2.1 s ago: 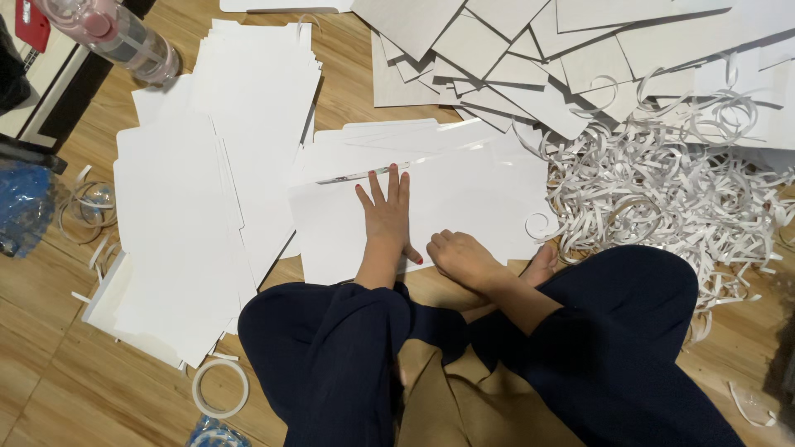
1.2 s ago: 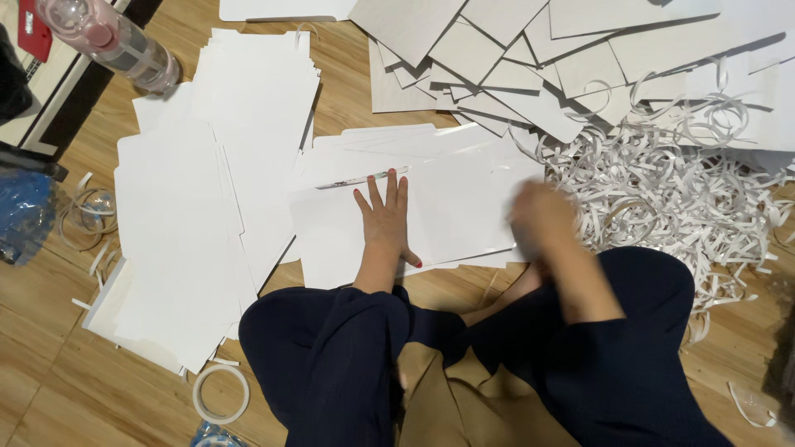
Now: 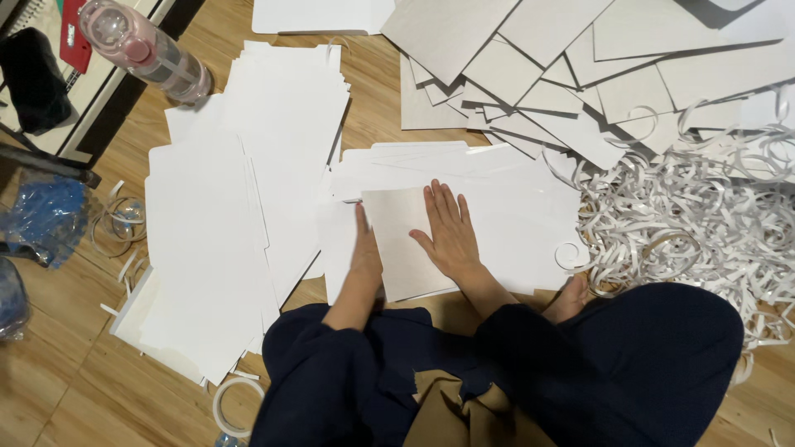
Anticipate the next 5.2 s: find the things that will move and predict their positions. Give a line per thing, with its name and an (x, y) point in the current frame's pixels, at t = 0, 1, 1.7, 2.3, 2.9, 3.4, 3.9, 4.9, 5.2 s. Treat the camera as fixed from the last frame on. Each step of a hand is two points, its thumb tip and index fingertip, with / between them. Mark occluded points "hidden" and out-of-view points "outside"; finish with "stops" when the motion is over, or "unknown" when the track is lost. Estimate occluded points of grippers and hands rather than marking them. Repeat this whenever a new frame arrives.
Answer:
white folding invitation card sheet: (391, 245) (376, 245) (379, 249) (380, 250) (675, 25) stops
white folding invitation card sheet: hidden hidden hidden hidden (444, 229) (454, 244) (430, 237) stops
left hand: (409, 262)/(410, 215) (346, 280)/(360, 197) (343, 265)/(357, 202) (358, 292)/(352, 210) (437, 283)/(414, 230) (462, 270)/(454, 258) (425, 244)/(423, 247) (464, 283)/(461, 224) (462, 282)/(463, 215)
right hand: (408, 229)/(426, 190) (396, 263)/(401, 217) (388, 274)/(380, 230) (435, 238)/(464, 224) (533, 225)/(545, 226) (499, 227)/(503, 208) (465, 221)/(470, 189) (478, 270)/(469, 208) (501, 253)/(513, 247)

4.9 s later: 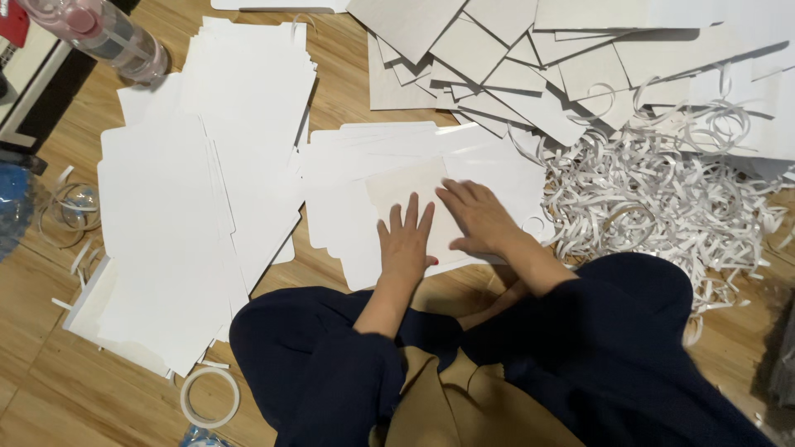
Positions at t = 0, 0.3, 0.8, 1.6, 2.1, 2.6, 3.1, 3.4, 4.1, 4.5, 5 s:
white folding invitation card sheet: (400, 221) (404, 221) (401, 223) (391, 223) (393, 215) (388, 217) (395, 219) (435, 211) (415, 191) stops
left hand: (434, 264)/(430, 205) (432, 263)/(432, 196) (433, 263)/(431, 195) (437, 289)/(424, 251) (421, 264)/(421, 267) (410, 263)/(399, 255) (439, 265)/(436, 254) (410, 222)/(411, 221) (407, 251)/(410, 240) (415, 246)/(401, 244) (379, 253)/(364, 247)
right hand: (449, 252)/(438, 191) (471, 235)/(482, 228) (444, 154)/(457, 153) (460, 240)/(468, 234) (445, 271)/(457, 247) (441, 248)/(445, 233) (472, 227)/(469, 224) (468, 197)/(479, 165) (425, 242)/(429, 244) (425, 241)/(428, 241) (475, 226)/(473, 223)

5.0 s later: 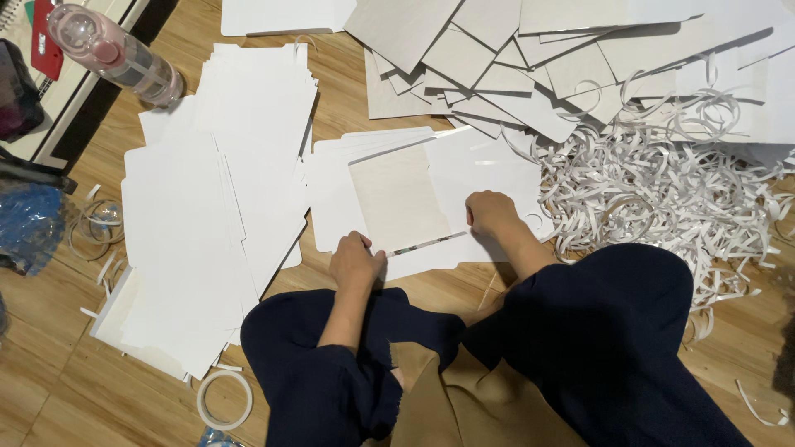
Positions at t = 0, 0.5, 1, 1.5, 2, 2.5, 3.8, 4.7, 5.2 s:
white folding invitation card sheet: (416, 194) (415, 176) (405, 203) (408, 222) (405, 216) (412, 214) stops
left hand: (381, 253)/(367, 247) (359, 208)/(354, 198) (393, 213)/(368, 217) (419, 211)/(451, 212) (417, 267)/(412, 178) (415, 264)/(397, 178) (414, 263)/(395, 177) (400, 257)/(396, 176) (412, 264)/(397, 177)
right hand: (474, 224)/(472, 221) (464, 184)/(451, 142) (462, 214)/(464, 191) (443, 157)/(450, 187) (467, 203)/(484, 180) (431, 181)/(430, 176) (413, 167)/(415, 168) (412, 166)/(414, 166) (589, 154)/(589, 115)

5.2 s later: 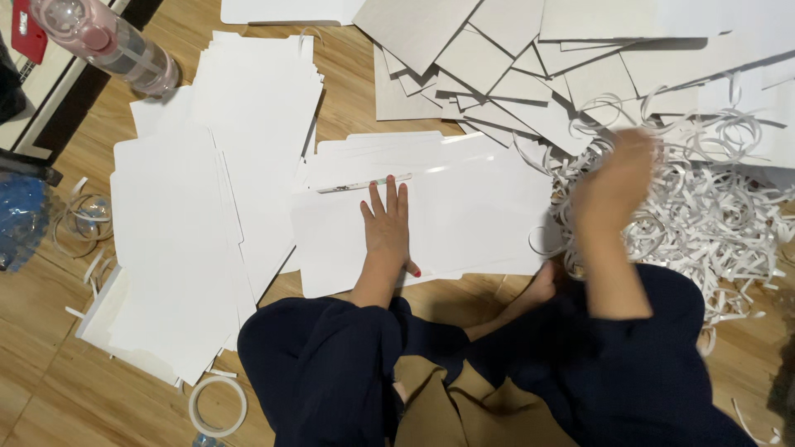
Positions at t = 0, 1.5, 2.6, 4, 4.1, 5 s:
white folding invitation card sheet: (420, 225) (421, 227) (421, 228) (420, 229) (420, 231) (375, 231)
left hand: (415, 275)/(403, 185) (403, 270)/(404, 185) (414, 279)/(402, 187) (417, 277)/(402, 188) (416, 278)/(403, 186) (388, 257)/(393, 201)
right hand: (607, 175)/(610, 134) (436, 271)/(439, 268) (438, 268)/(439, 267) (610, 201)/(613, 208) (685, 206)/(698, 183) (413, 213)/(408, 194)

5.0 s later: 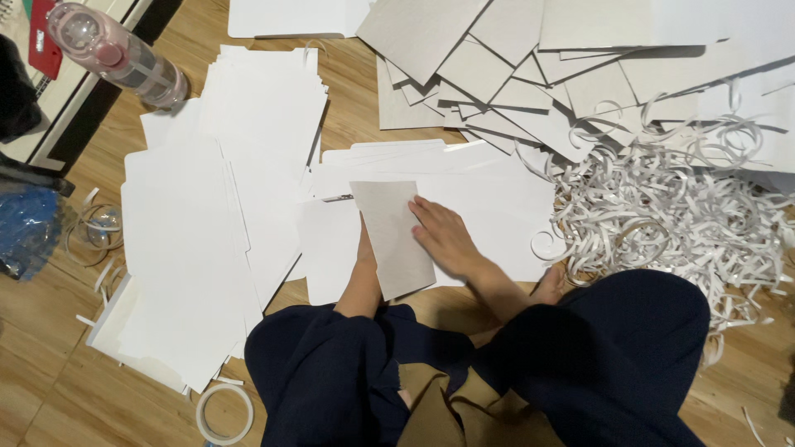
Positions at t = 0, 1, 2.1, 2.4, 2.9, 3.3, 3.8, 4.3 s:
white folding invitation card sheet: (379, 242) (356, 240) (360, 261) (364, 257) (665, 48) stops
white folding invitation card sheet with floral print: hidden hidden hidden hidden (426, 235) (424, 238) (411, 249) (403, 246)
left hand: (392, 266)/(396, 210) (348, 299)/(338, 207) (330, 261)/(339, 218) (336, 280)/(341, 216) (409, 295)/(388, 237) (408, 307)/(384, 250) (419, 223)/(421, 227) (396, 242)/(389, 252)
right hand: (416, 223)/(411, 204) (348, 285)/(345, 224) (421, 246)/(433, 214) (407, 246)/(417, 244) (537, 193)/(547, 198) (529, 214)/(531, 214) (426, 231)/(423, 228) (427, 231)/(444, 196)

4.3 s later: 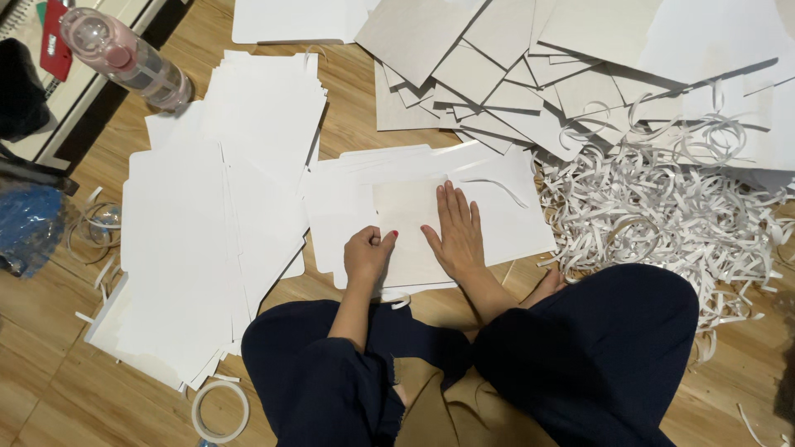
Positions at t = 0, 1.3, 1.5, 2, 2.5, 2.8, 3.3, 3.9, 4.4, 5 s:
white folding invitation card sheet with floral print: (400, 240) (399, 235) (401, 236) (401, 236) (402, 239) (397, 225) (398, 219) (401, 222) (426, 194) (407, 188)
left hand: (393, 237)/(387, 247) (442, 267)/(445, 214) (442, 270)/(444, 216) (441, 270)/(443, 214) (450, 292)/(428, 238) (422, 274)/(417, 263) (418, 263)/(411, 264) (422, 265)/(419, 251) (342, 198)/(337, 187) (404, 247)/(350, 197)
right hand: (423, 225)/(440, 190) (456, 256)/(467, 250) (455, 206)/(464, 204) (459, 248)/(468, 246) (452, 276)/(464, 271) (460, 247)/(463, 241) (436, 263)/(443, 259) (475, 243)/(470, 238) (479, 168)/(488, 169) (435, 199)/(436, 196)

